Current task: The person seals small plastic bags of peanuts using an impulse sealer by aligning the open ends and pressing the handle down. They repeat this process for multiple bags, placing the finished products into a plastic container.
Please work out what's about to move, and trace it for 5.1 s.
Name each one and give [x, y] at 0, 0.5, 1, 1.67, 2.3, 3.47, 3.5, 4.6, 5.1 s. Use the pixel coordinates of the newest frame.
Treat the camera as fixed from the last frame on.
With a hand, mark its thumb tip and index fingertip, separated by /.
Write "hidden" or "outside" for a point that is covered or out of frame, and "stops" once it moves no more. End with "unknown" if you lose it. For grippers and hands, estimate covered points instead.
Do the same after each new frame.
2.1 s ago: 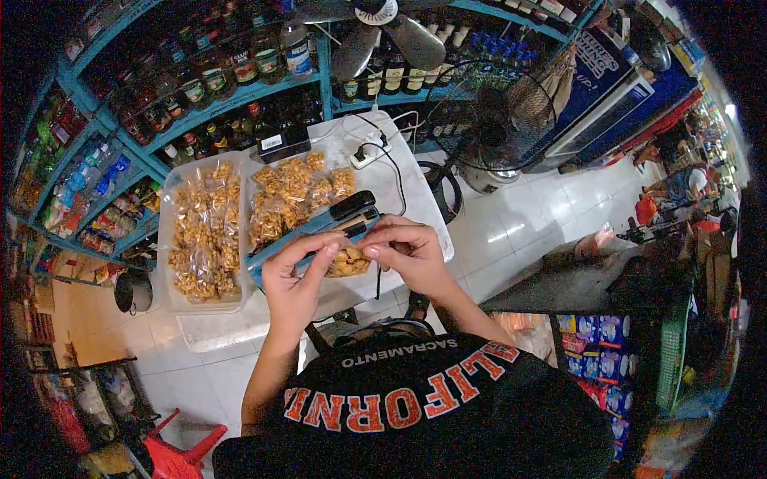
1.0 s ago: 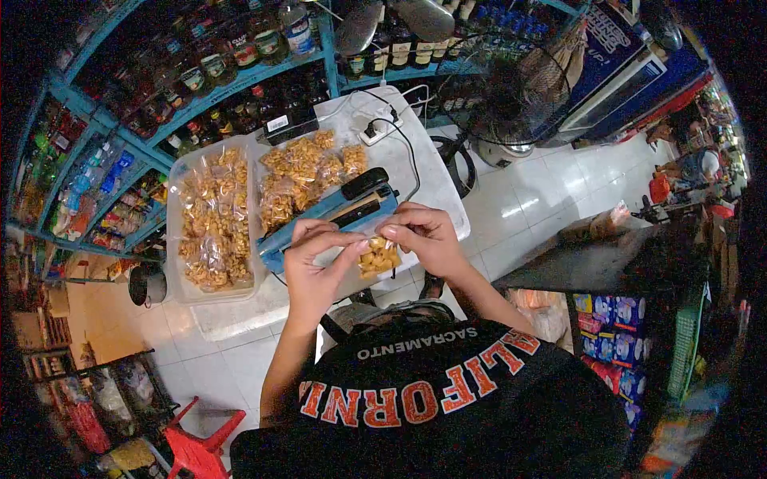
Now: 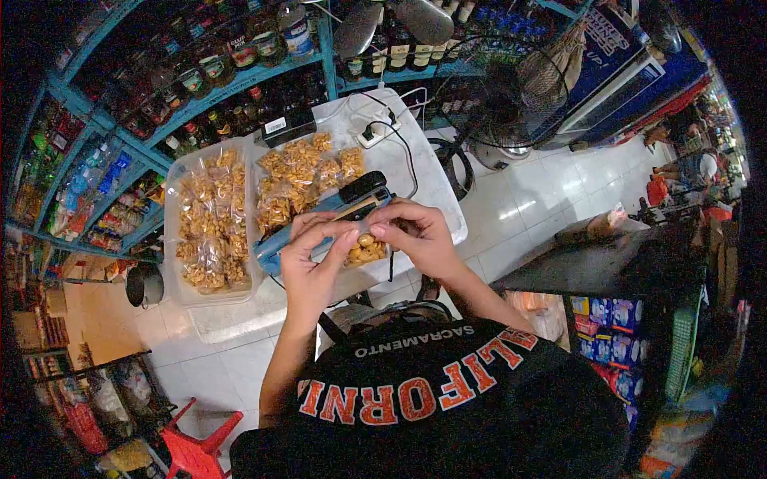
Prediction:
small clear bag of peanuts: [366, 247] [370, 251] [367, 245] [365, 243] [363, 231] stops
left hand: [355, 238]/[351, 225] [351, 245]/[342, 242] [359, 240]/[356, 229] [357, 236]/[353, 230] [321, 197]/[325, 190] [337, 196]/[341, 187] [336, 195]/[340, 186] [338, 199]/[336, 198] [357, 178]/[343, 176]
right hand: [375, 229]/[369, 225] [377, 226]/[371, 222] [375, 229]/[369, 226] [377, 228]/[370, 223] [369, 222]/[367, 224] [343, 161]/[349, 154] [342, 164]/[349, 158] [359, 170]/[362, 169] [356, 175]/[360, 181]

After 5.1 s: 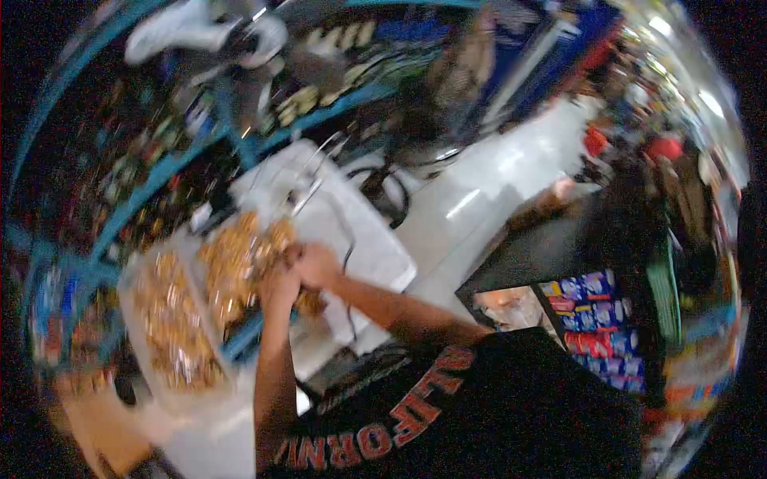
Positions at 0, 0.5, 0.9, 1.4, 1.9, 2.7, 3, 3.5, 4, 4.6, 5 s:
right hand: [292, 254]/[297, 257] [293, 251]/[301, 252] [294, 256]/[301, 255] [294, 248]/[293, 246] stops

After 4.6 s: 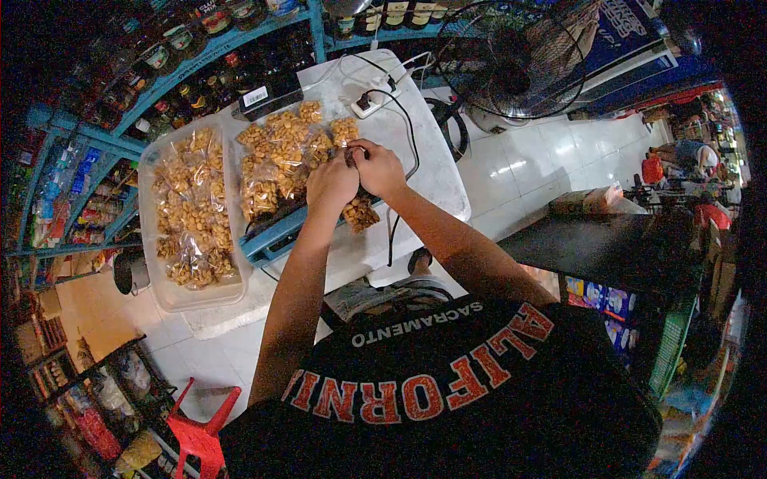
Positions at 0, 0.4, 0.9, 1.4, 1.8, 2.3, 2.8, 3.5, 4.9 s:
left hand: [348, 164]/[340, 153] [347, 163]/[339, 155] [348, 162]/[341, 154] [268, 102]/[255, 78] [288, 97]/[280, 72] [286, 101]/[280, 75] [354, 133]/[349, 123] [374, 147]/[365, 134] [376, 146]/[368, 138]
right hand: [357, 150]/[354, 145] [355, 149]/[354, 147] [355, 152]/[354, 151] [355, 153]/[355, 145] [355, 155]/[357, 146] [356, 153]/[356, 146] [355, 153]/[358, 145] [355, 168]/[362, 146] [357, 163]/[366, 155]

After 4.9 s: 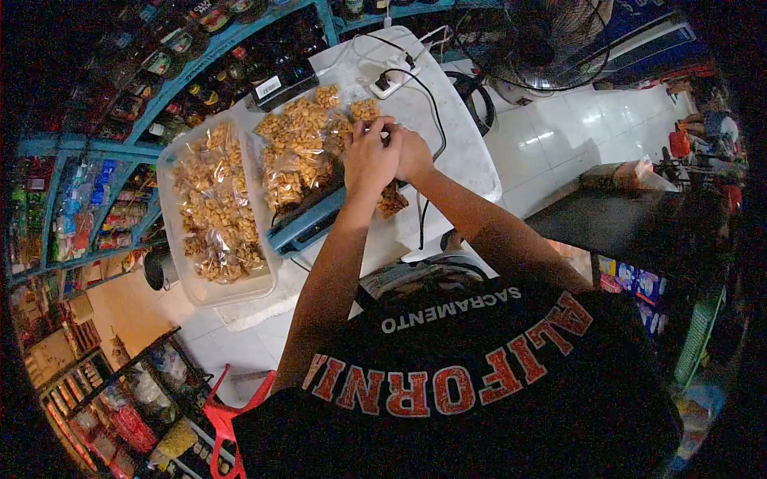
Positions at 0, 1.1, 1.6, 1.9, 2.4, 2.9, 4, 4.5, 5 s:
small clear bag of peanuts: [392, 200] [392, 200] [392, 200] [392, 200] [392, 200] [392, 200] [383, 194] [379, 191] [380, 189]
blue impulse sealer with black handle: [326, 213] [326, 212] [326, 212] [326, 212] [325, 211] [324, 211] [348, 201] [349, 191] [349, 191]
left hand: [399, 129]/[390, 121] [398, 128]/[389, 120] [398, 129]/[389, 120] [399, 129]/[390, 121] [399, 129]/[390, 122] [404, 126]/[387, 119] [415, 166]/[404, 141] [347, 170]/[351, 159] [346, 178]/[354, 172]
right hand: [381, 147]/[390, 138] [381, 151]/[388, 142] [381, 149]/[387, 142] [383, 151]/[390, 143] [383, 152]/[388, 143] [381, 146]/[384, 136] [396, 200]/[390, 199] stops

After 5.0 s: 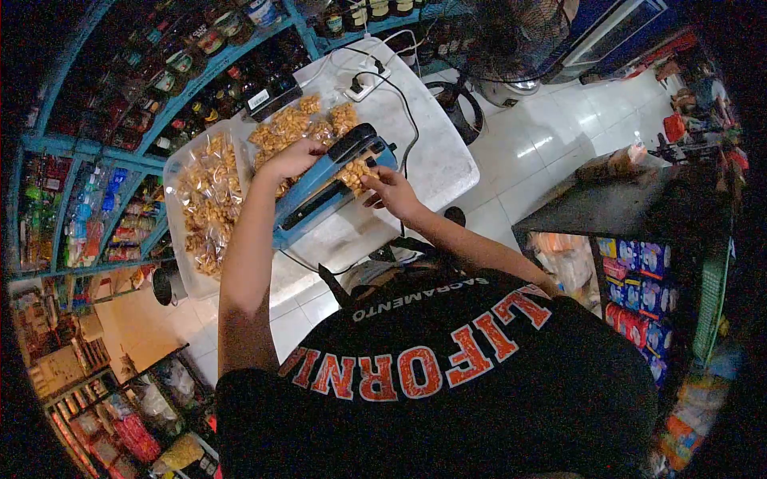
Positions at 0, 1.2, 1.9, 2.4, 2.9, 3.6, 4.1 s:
small clear bag of peanuts: [355, 175] [390, 169] [429, 152] [285, 106] hidden hidden hidden
left hand: [322, 165]/[330, 161] [301, 126]/[302, 124] [402, 118]/[395, 114] [282, 85]/[275, 87] [252, 116]/[243, 116] [199, 276]/[185, 270] [183, 249]/[177, 251]
right hand: [363, 177]/[363, 178] [399, 173]/[397, 177] [447, 162]/[434, 149] [426, 164]/[415, 149] [421, 159]/[410, 148] [360, 192]/[353, 183] [367, 195]/[361, 186]

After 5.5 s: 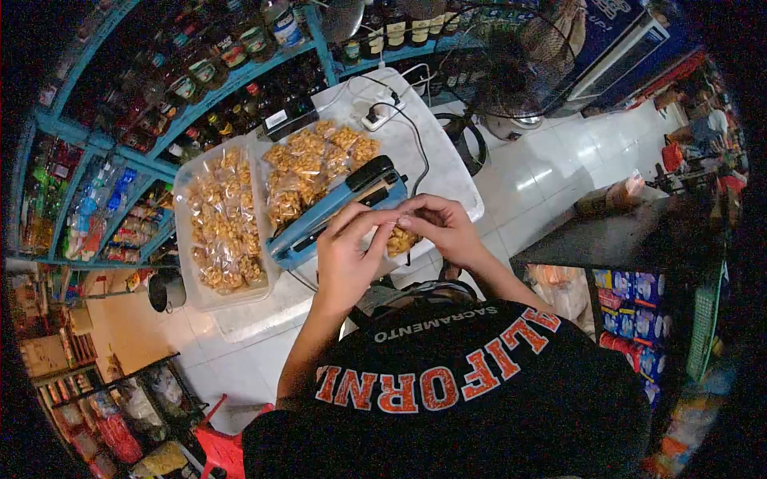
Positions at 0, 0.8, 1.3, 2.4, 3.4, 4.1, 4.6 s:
left hand: [388, 225]/[390, 214] [381, 222]/[358, 188] [392, 238]/[368, 195] [395, 220]/[393, 212] [391, 227]/[390, 220] [389, 239]/[377, 213] unknown

